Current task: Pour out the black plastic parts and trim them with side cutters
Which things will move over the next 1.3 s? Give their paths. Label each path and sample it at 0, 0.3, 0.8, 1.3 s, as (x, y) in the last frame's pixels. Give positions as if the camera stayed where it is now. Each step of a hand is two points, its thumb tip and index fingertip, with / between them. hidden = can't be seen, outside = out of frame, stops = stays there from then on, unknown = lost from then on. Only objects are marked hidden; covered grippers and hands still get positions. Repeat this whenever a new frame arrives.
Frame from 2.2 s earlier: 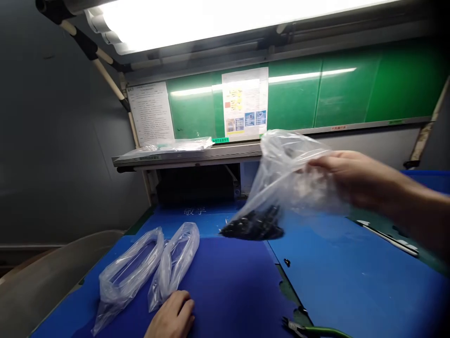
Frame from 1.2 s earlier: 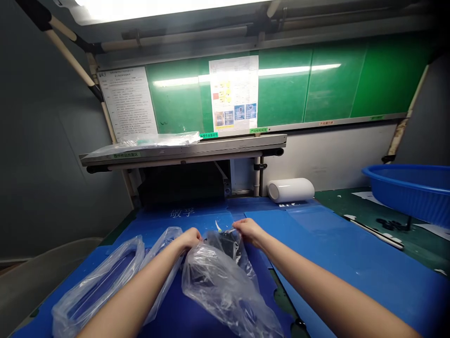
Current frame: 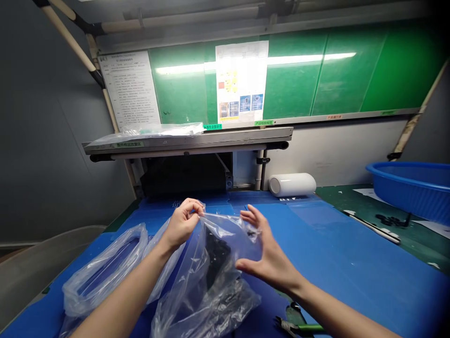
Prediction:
clear plastic bag of black parts: (210, 274) (208, 280) (212, 259) (214, 257)
left hand: (205, 211)/(202, 216) (215, 205)/(212, 211) (216, 307)/(229, 306) (243, 287)/(244, 281)
right hand: (237, 256)/(250, 207) (216, 220)/(213, 210) (215, 209)/(215, 212) (214, 213)/(214, 216)

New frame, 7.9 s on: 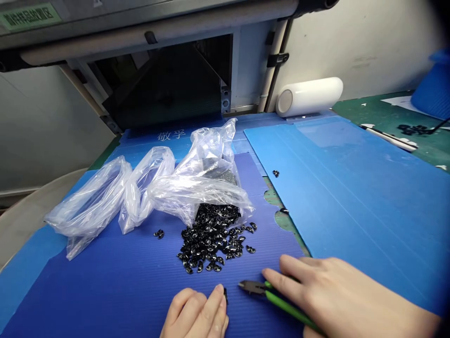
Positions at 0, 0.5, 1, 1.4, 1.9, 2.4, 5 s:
green-handled side cutters: (271, 294) (262, 235) (250, 262) (283, 263) (290, 283) (283, 295) (271, 293)
small black plastic part: hidden hidden hidden (254, 268) hidden hidden (242, 284)
right hand: (309, 316)/(274, 290) (270, 250)/(259, 235) (271, 279)/(253, 272) (306, 277)/(286, 267) (333, 303)/(303, 286) (320, 308)/(292, 288) (311, 301)/(273, 282)

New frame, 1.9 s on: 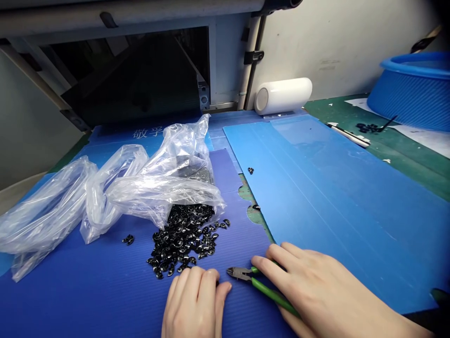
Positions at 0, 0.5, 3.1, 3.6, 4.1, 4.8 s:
green-handled side cutters: (256, 280) (249, 292) (237, 292) (251, 284) (231, 274) (234, 292)
small black plastic part: hidden hidden (210, 287) (189, 296) (165, 307) (203, 287)
left hand: (223, 281)/(220, 282) (201, 287)/(215, 281) (204, 283)/(209, 286) unknown
right hand: (292, 295)/(267, 281) (281, 301)/(257, 285) (273, 295)/(240, 280) (292, 306)/(250, 273) (264, 290)/(230, 264) (275, 306)/(240, 280)

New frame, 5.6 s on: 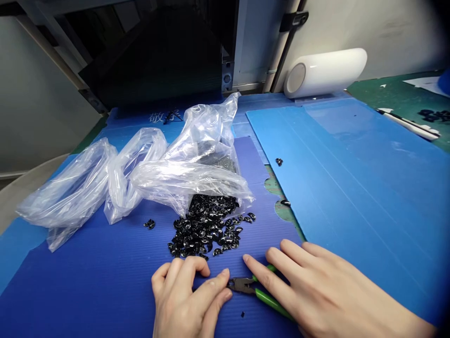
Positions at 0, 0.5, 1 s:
right hand: (276, 288)/(246, 259) (266, 272)/(260, 274) (299, 311)/(263, 289)

